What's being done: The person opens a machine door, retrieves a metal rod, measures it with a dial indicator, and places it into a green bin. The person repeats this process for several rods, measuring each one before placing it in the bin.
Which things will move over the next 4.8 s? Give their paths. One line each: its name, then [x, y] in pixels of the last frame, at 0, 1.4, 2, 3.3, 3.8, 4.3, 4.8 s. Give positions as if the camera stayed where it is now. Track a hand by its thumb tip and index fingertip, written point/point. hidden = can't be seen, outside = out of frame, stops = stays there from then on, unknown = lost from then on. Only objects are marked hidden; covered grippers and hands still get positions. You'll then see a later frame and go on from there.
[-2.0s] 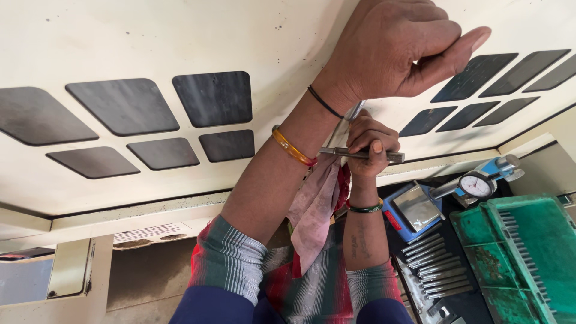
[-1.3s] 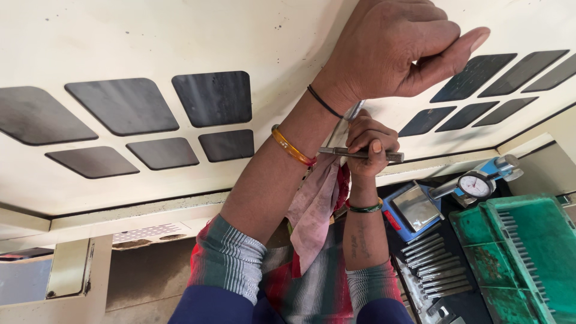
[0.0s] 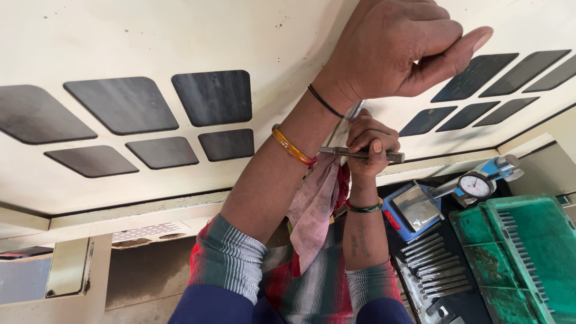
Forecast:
left hand: [483, 38]/[414, 61] [481, 41]/[418, 62] [482, 42]/[418, 61] [484, 38]/[430, 56] stops

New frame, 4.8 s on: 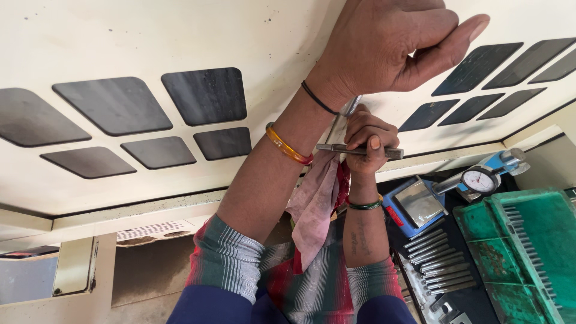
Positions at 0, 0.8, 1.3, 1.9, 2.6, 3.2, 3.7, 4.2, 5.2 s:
left hand: [490, 25]/[423, 51] [485, 27]/[425, 51] [480, 26]/[423, 50] [488, 24]/[426, 50] [478, 29]/[410, 57] [470, 29]/[413, 54] [472, 32]/[414, 53] [478, 31]/[417, 55] [471, 34]/[415, 53]

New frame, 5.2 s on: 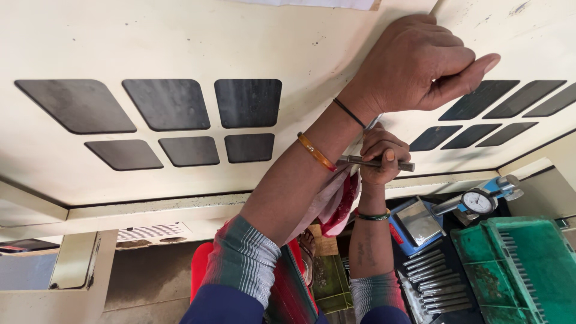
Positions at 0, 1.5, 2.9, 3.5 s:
metal rod: [376, 163] [376, 163] [375, 161] [390, 161]
cream sliding machine door with six windows: [484, 108] [484, 108] [489, 106] [500, 109]
right hand: [392, 153]/[366, 157] [391, 154]/[366, 157] [391, 152]/[367, 157] [409, 151]/[382, 157]

